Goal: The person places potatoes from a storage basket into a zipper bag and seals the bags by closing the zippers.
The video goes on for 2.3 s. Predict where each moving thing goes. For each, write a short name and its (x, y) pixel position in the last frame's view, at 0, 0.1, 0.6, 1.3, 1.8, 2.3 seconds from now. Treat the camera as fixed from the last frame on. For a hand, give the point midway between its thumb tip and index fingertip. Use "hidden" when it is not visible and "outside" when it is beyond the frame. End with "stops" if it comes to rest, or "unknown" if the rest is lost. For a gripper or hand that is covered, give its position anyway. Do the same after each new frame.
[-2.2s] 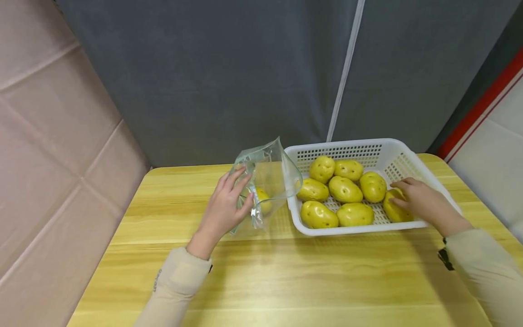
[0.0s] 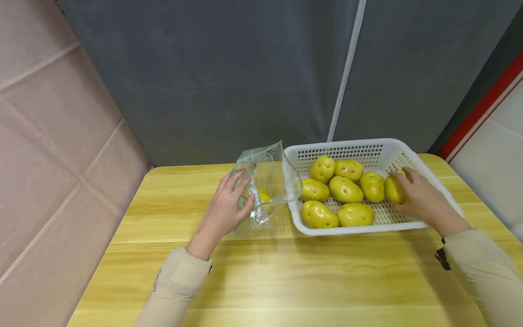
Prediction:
yellow potato: (396, 188) (396, 186) (402, 180) (389, 174) (369, 171) (349, 173)
right hand: (395, 191) (395, 189) (401, 182) (388, 174) (367, 173) (348, 175)

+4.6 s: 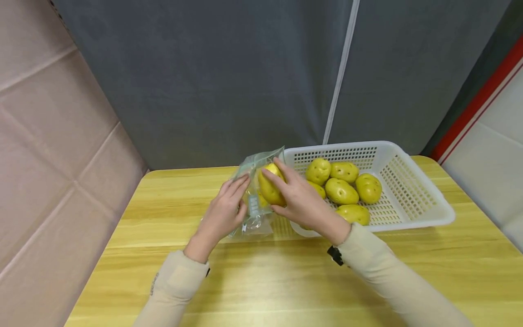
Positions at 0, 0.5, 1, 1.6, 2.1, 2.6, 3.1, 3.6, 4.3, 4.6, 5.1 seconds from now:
yellow potato: (272, 184) (269, 198) (269, 198) (267, 198) (272, 194) (273, 196) (276, 206) stops
yellow potato: (257, 202) hidden hidden (248, 201) (255, 210) (257, 213) (257, 206) stops
left hand: (245, 190) (244, 189) (245, 187) (227, 174) (229, 165) (232, 173) (234, 176) (237, 178) stops
right hand: (266, 189) (267, 196) (285, 206) (287, 193) (293, 173) (288, 182) (337, 166) (365, 172) (368, 184) (368, 187) (366, 191)

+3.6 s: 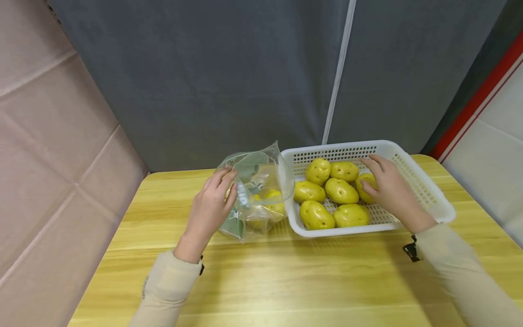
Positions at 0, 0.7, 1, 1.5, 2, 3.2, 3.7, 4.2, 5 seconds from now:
right hand: (364, 171) (368, 183) (367, 186) (366, 190) (367, 191) (368, 193) (369, 193) (368, 193) (370, 187)

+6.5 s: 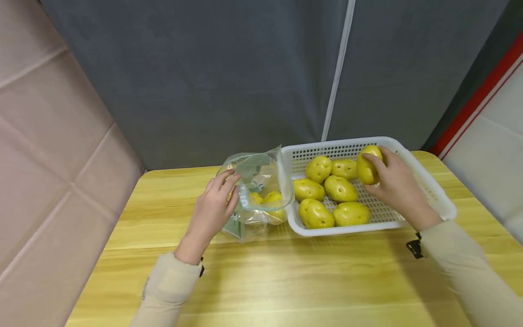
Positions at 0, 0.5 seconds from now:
yellow potato: (369, 164) (341, 162)
right hand: (368, 171) (340, 170)

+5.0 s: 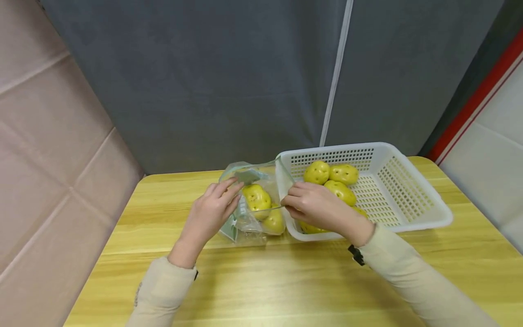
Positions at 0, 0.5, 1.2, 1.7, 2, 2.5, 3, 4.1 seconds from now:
clear zipper bag with green print: (253, 202) (251, 202) (245, 200) (243, 195) (245, 197) stops
yellow potato: (274, 222) (273, 222) (266, 217) (261, 212) (262, 215) stops
yellow potato: (257, 202) (258, 198) (264, 189) (251, 189) (253, 192) stops
left hand: (240, 193) (236, 196) (221, 189) (218, 181) (224, 184) (228, 186) stops
right hand: (285, 207) (286, 207) (285, 198) (287, 189) (286, 196) (297, 187) (331, 183) (336, 190)

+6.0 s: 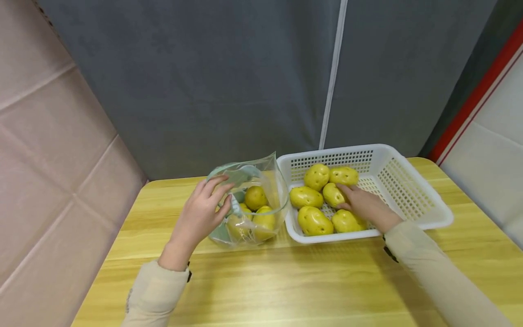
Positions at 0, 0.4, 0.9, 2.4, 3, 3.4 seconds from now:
yellow potato: (336, 195) (336, 195) (338, 193) (336, 184) (335, 179) (335, 176)
right hand: (338, 195) (338, 195) (339, 195) (336, 185) stops

